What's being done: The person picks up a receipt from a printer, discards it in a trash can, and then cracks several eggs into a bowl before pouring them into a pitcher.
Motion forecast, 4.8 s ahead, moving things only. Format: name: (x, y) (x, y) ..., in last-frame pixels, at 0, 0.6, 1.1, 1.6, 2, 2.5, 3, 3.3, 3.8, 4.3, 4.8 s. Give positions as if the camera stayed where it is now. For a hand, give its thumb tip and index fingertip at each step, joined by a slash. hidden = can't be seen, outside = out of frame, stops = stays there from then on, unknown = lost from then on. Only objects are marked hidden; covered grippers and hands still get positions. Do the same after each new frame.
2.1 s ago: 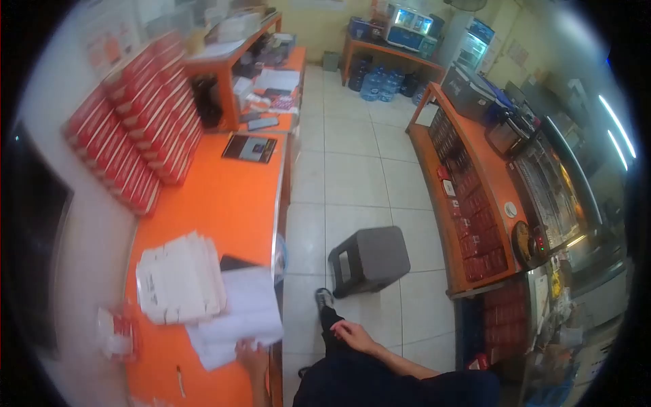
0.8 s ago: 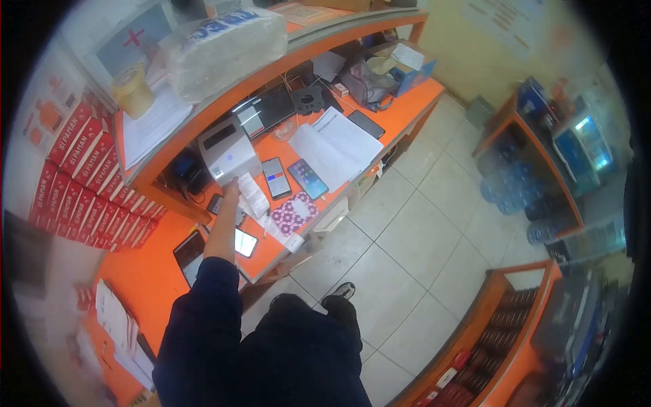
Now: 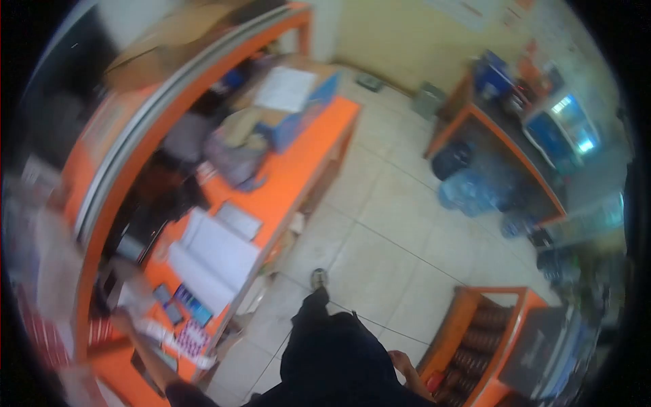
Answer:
long white paper receipt: (153, 330) (153, 330) (153, 330) (158, 328) (125, 337) (109, 343) (192, 258) (204, 256) (206, 268) (218, 299) (326, 249)
left hand: (118, 305)/(115, 310) (225, 299)/(222, 298) (178, 343)/(170, 352) (163, 332)/(156, 330) (118, 337)/(114, 339) (130, 324)/(123, 323) (190, 339)/(168, 338) (199, 345)/(185, 342) (198, 339)/(198, 342) (211, 301)/(224, 286) (316, 244)/(326, 228)
right hand: (390, 351)/(387, 353) (392, 218)/(386, 219) (309, 232)/(305, 233) (210, 300)/(211, 299) (204, 293)/(205, 293) (166, 311)/(160, 289) (217, 266)/(217, 262) (225, 264)/(228, 253) (229, 278)/(232, 258) (231, 302)/(231, 279) (330, 257)/(349, 242)

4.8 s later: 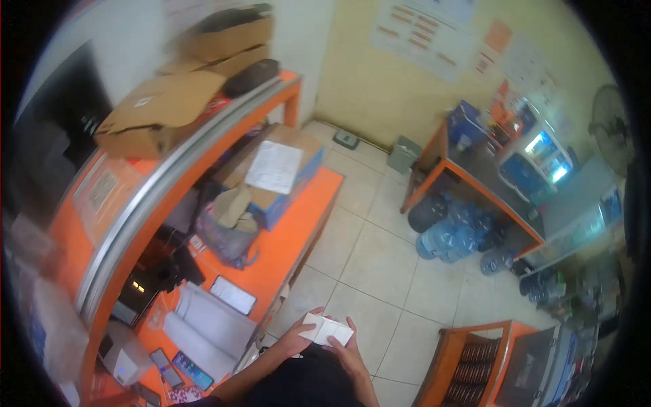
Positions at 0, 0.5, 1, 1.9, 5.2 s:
long white paper receipt: (325, 331) (546, 305) (404, 169) (427, 112) hidden
left hand: (315, 326)/(322, 310) (373, 255)/(374, 254) (405, 178)/(401, 175) (420, 113)/(423, 112) unknown
right hand: (329, 336)/(343, 320) (556, 293)/(558, 279) (414, 173)/(416, 174) (424, 115)/(425, 116) unknown

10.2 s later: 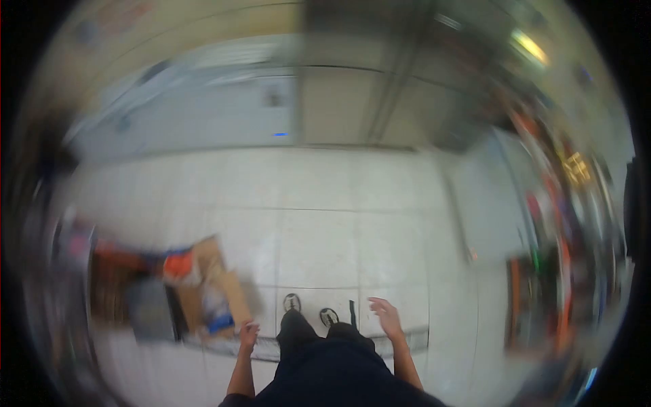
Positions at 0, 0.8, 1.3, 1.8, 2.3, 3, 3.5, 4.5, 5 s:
left hand: (256, 325)/(252, 320) (381, 328)/(384, 317) (460, 359)/(460, 354) (521, 375)/(521, 373) (509, 384)/(506, 385) outside outside outside outside
right hand: (376, 305)/(370, 299) outside outside/(451, 406) outside (478, 406)/(475, 405) outside outside (165, 324)/(172, 321) (155, 315)/(162, 316)

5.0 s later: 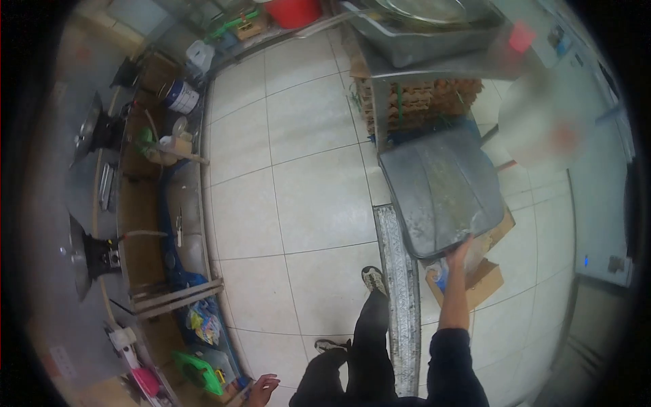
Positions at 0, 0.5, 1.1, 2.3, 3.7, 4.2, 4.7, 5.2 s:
gray lidded trash can: (442, 191) (414, 221) (325, 261) (217, 361) (207, 364) stops
crumpled clear plastic waste: hidden hidden hidden hidden (209, 366) (228, 359) (241, 352) (215, 374)
left hand: (275, 384)/(273, 376) outside outside outside (226, 378)/(215, 368) (241, 363)/(228, 349) (243, 345)/(240, 338) outside
right hand: (473, 233)/(461, 229) (390, 252)/(376, 254) (323, 303)/(311, 303) (205, 372)/(207, 371) (236, 364)/(231, 356) (229, 364)/(225, 361) (223, 368)/(221, 362) outside/(237, 399)

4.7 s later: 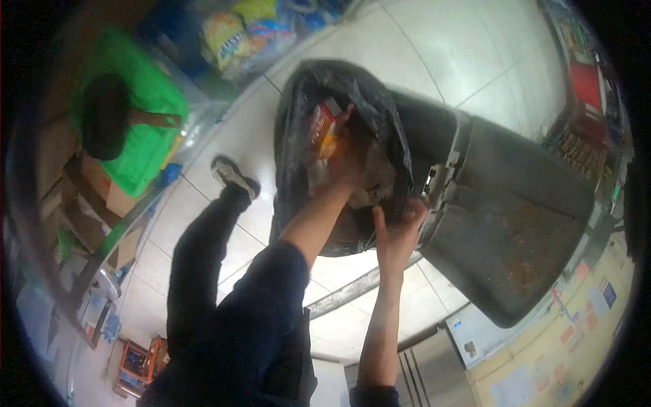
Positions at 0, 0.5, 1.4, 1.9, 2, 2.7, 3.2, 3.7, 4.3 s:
crumpled clear plastic waste: (368, 175) (354, 217) hidden hidden hidden hidden hidden hidden hidden
left hand: (359, 155)/(361, 138) (166, 355)/(156, 324) unknown
right hand: (381, 210)/(410, 200) (307, 329)/(317, 299) unknown

